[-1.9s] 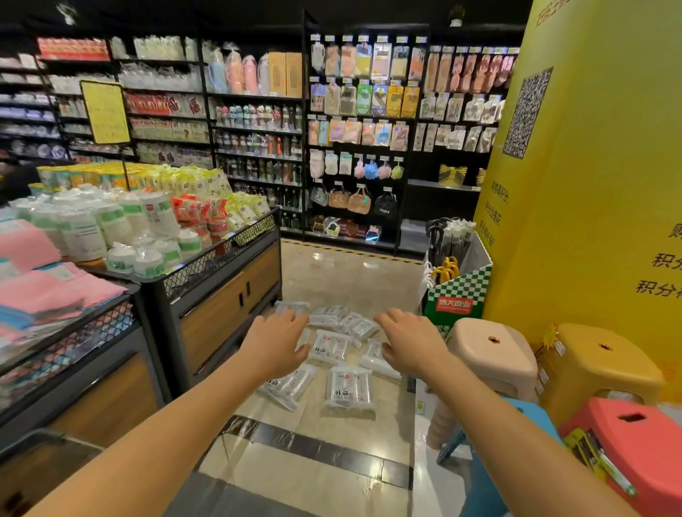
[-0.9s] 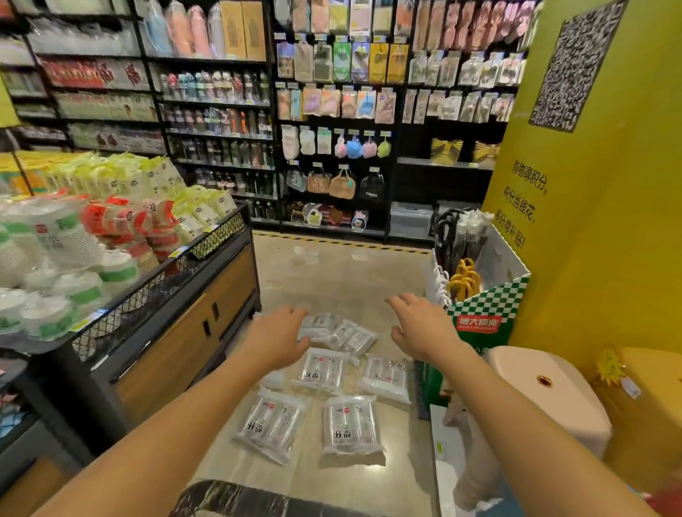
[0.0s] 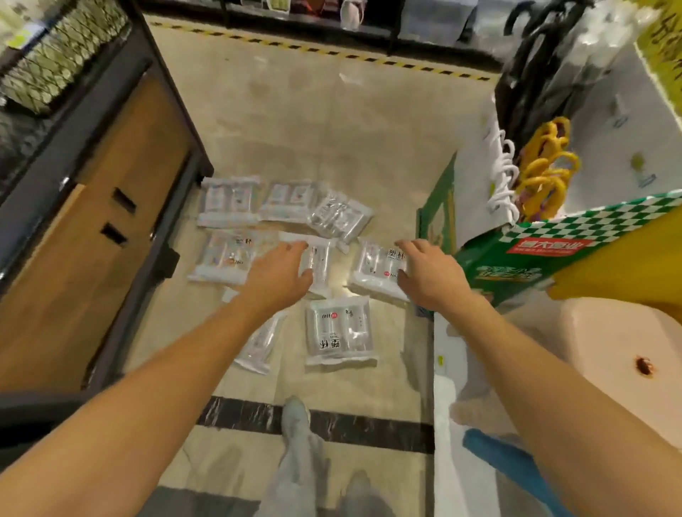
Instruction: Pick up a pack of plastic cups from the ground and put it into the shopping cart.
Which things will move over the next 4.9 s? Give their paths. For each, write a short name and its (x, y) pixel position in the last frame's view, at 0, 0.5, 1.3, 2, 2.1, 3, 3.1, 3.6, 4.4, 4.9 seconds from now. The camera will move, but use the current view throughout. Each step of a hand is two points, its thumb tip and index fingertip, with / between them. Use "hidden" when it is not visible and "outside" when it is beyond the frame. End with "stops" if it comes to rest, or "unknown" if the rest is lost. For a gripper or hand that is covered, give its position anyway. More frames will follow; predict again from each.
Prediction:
clear pack of plastic cups: (340, 330) (340, 330) (337, 309) (248, 19) outside hidden hidden hidden hidden hidden
left hand: (310, 268)/(303, 243) (321, 317)/(316, 302) (320, 302)/(312, 285) outside outside unknown
right hand: (399, 268)/(399, 239) (361, 320)/(363, 303) (352, 303)/(358, 284) outside outside unknown

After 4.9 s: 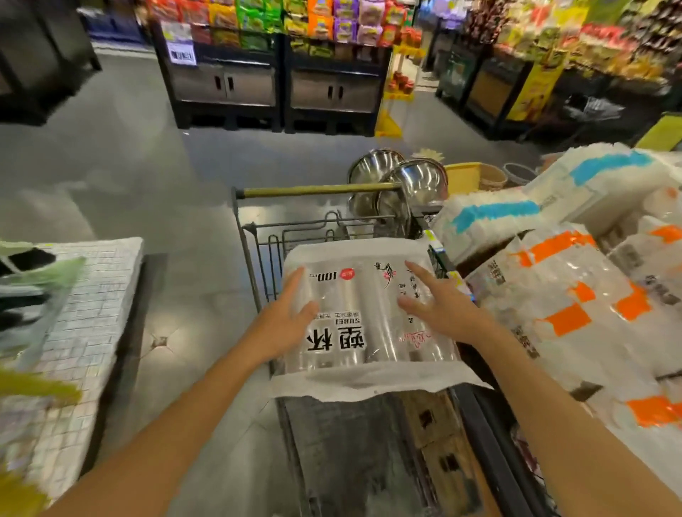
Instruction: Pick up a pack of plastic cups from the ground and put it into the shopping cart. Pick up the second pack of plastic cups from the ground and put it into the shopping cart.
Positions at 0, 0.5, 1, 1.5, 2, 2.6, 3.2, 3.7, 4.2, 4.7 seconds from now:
clear pack of plastic cups: (364, 318) (345, 342) (336, 377) (336, 363) (342, 321) hidden hidden hidden hidden hidden
left hand: (317, 302)/(304, 267) (316, 336)/(305, 310) (313, 364)/(302, 345) (317, 347)/(305, 331) (362, 241)/(358, 226) outside unknown
right hand: (395, 298)/(405, 260) (362, 325)/(365, 301) (351, 359)/(355, 339) (352, 342)/(355, 323) (402, 249)/(407, 242) outside unknown

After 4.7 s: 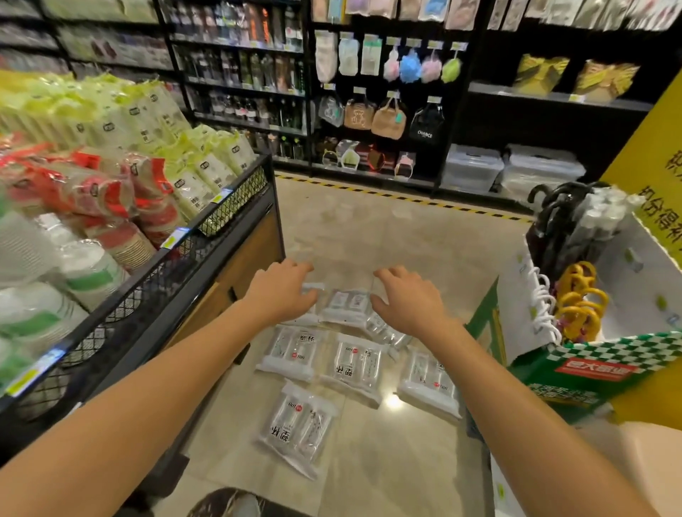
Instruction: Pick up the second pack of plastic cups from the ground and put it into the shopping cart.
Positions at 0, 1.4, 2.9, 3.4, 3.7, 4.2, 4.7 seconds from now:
clear pack of plastic cups: (298, 426) (299, 411) (217, 116) (109, 120) outside outside hidden
left hand: (318, 287)/(311, 265) (285, 402)/(287, 386) (197, 99)/(193, 74) (47, 92)/(25, 75) outside unknown
right hand: (372, 292)/(376, 270) (312, 417)/(322, 405) (264, 109)/(287, 85) (148, 89)/(157, 67) (3, 134)/(2, 111) outside unknown

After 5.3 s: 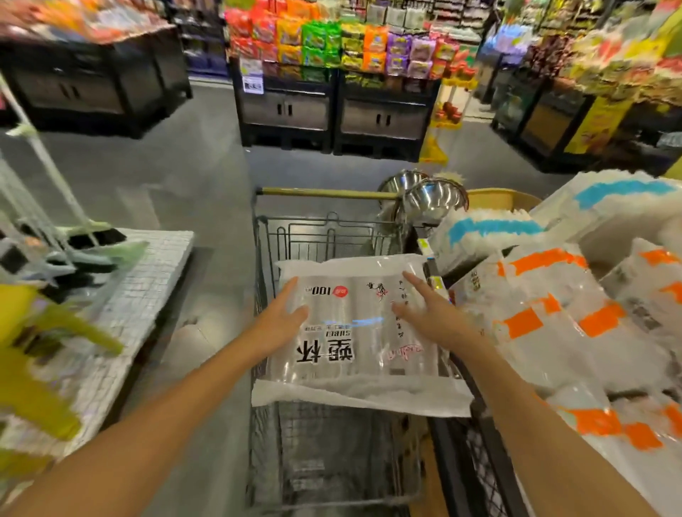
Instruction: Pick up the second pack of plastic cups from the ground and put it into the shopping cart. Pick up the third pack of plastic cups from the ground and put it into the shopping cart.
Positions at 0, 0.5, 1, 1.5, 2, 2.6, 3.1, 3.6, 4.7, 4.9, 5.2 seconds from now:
clear pack of plastic cups: (357, 333) (330, 353) (325, 421) (324, 422) (327, 389) hidden hidden hidden hidden hidden hidden
left hand: (308, 304)/(297, 276) (301, 348)/(294, 323) (299, 417)/(293, 394) (301, 423)/(296, 400) (316, 330)/(310, 320) (369, 211)/(363, 198) (430, 210)/(429, 197) (627, 423)/(648, 387) unknown
right hand: (392, 303)/(404, 271) (360, 348)/(372, 322) (350, 419)/(357, 392) (347, 421)/(355, 397) (354, 329)/(354, 315) (407, 210)/(406, 202) (474, 228)/(483, 212) outside unknown

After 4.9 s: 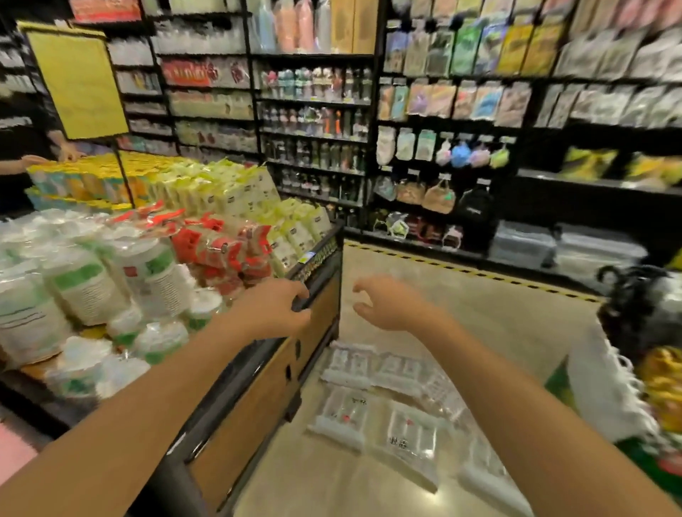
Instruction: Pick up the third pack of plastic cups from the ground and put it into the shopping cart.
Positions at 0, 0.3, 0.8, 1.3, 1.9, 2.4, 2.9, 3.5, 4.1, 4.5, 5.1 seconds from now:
clear pack of plastic cups: (490, 472) (490, 472) (490, 472) (490, 472) (490, 472) (490, 472) (494, 470) (497, 442) (510, 252) (516, 197) (466, 206)
left hand: (314, 308)/(307, 296) (395, 323)/(392, 308) (528, 317)/(524, 303) (554, 291)/(549, 283) (557, 285)/(553, 280) (521, 352)/(514, 349) (484, 438)/(479, 425) (487, 412)/(485, 397) (497, 231)/(489, 220) (496, 177)/(487, 166) (456, 184)/(440, 174)
right hand: (354, 303)/(355, 292) (436, 324)/(438, 309) (564, 320)/(563, 307) (585, 299)/(586, 293) (582, 293)/(583, 290) (543, 363)/(544, 361) (518, 463)/(522, 453) (521, 430)/(526, 418) (543, 236)/(543, 226) (548, 179)/(547, 168) (493, 182)/(486, 172)

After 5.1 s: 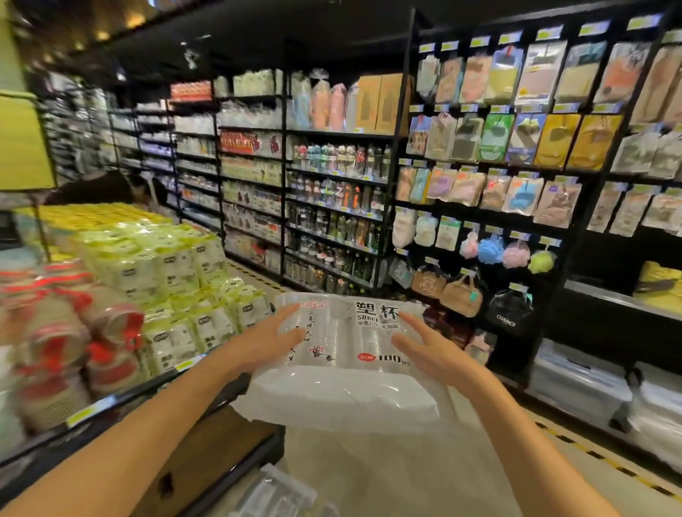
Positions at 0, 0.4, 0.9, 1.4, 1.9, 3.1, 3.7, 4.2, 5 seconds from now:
clear pack of plastic cups: (346, 360) (223, 381) outside hidden hidden hidden hidden hidden hidden
left hand: (305, 327)/(300, 300) (161, 357)/(148, 325) outside unknown
right hand: (388, 332)/(395, 308) (267, 335)/(272, 308) outside unknown

